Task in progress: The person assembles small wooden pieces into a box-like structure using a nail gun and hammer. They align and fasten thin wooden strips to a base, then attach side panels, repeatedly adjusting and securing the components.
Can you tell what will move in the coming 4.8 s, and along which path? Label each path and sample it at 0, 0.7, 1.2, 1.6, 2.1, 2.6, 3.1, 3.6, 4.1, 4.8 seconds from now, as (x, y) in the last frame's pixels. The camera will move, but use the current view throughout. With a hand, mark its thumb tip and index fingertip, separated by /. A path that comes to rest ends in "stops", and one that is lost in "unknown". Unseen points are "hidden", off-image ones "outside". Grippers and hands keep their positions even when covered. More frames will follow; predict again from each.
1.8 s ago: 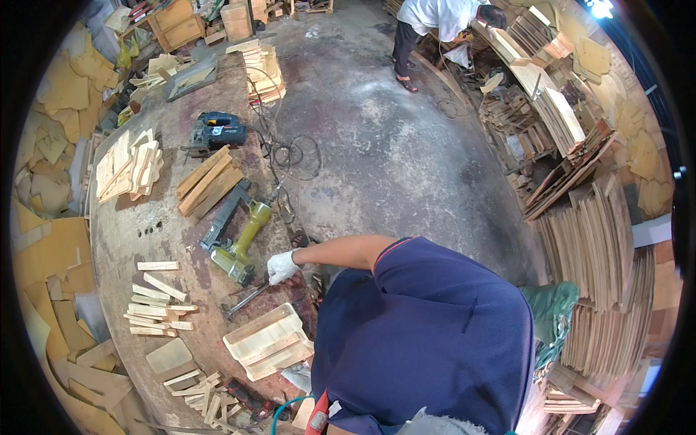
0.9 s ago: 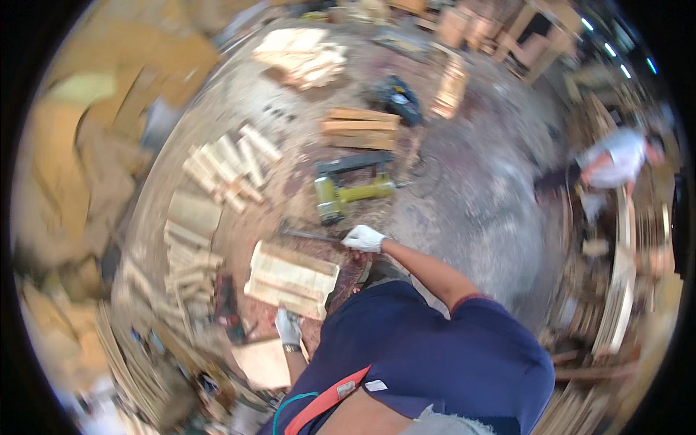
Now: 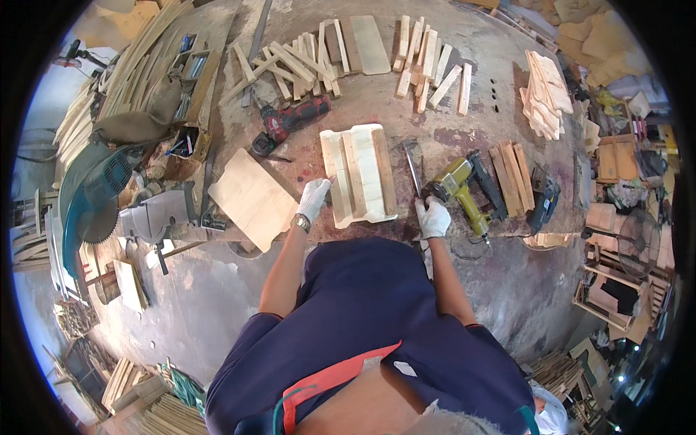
metal claw hammer: (415, 179) (437, 161) (437, 163) (427, 156) stops
left hand: (331, 178)/(329, 192) (328, 180)/(328, 191) (323, 179)/(327, 193) (317, 176)/(309, 190) (305, 160)/(308, 162) (308, 158)/(309, 160) (305, 158)/(307, 162) (306, 159)/(307, 162) (304, 157)/(306, 160) (310, 159)/(313, 162)
right hand: (416, 200)/(427, 206) (436, 175)/(442, 187) (431, 181)/(441, 183) (423, 179)/(428, 184) (420, 173)/(425, 178) stops

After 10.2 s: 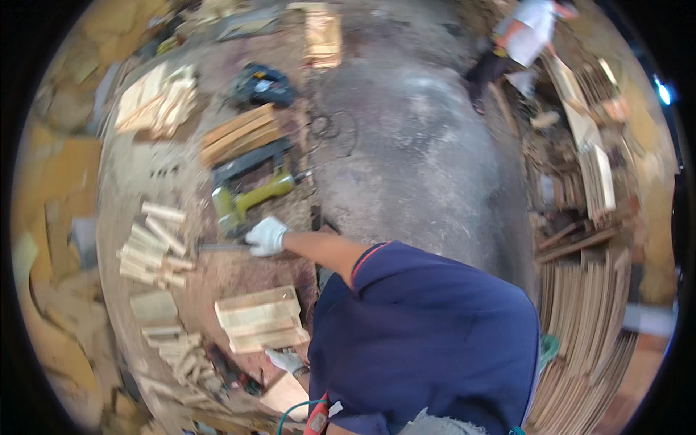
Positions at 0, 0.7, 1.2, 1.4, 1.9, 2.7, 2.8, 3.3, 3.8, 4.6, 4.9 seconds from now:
wooden panel with three attached strips: (261, 320) (261, 320) (261, 320) (261, 320) (261, 320) (261, 320) (261, 320) (259, 309) (261, 300) (218, 220) (229, 205)
left hand: (263, 348)/(265, 339) (270, 337)/(281, 337) (277, 342)/(278, 339) (277, 343)/(277, 339) (275, 338)/(278, 339) (289, 311)/(282, 328) (289, 311)/(282, 329) stops
right hand: (253, 250)/(258, 241) (257, 240)/(262, 229) (263, 236)/(267, 223) (264, 235)/(268, 222) (260, 236)/(266, 231) (261, 244)/(260, 239) (268, 260)/(261, 256) (271, 278)/(275, 269) (279, 285)/(280, 282) (242, 208)/(240, 210) (252, 192)/(252, 194)

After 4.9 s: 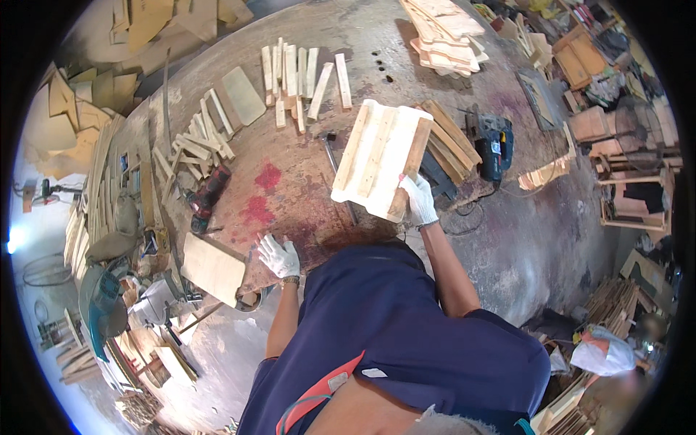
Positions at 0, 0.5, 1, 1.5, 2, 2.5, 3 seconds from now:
wooden panel with three attached strips: (382, 159) (370, 152) (387, 95) (342, 81) (370, 87) (364, 86) (364, 86)
right hand: (399, 176)/(395, 174) (395, 165)/(389, 163) (407, 100)/(405, 103) (347, 81)/(356, 83) (391, 85)/(390, 87) (384, 117)/(389, 109) (395, 199)/(405, 183)

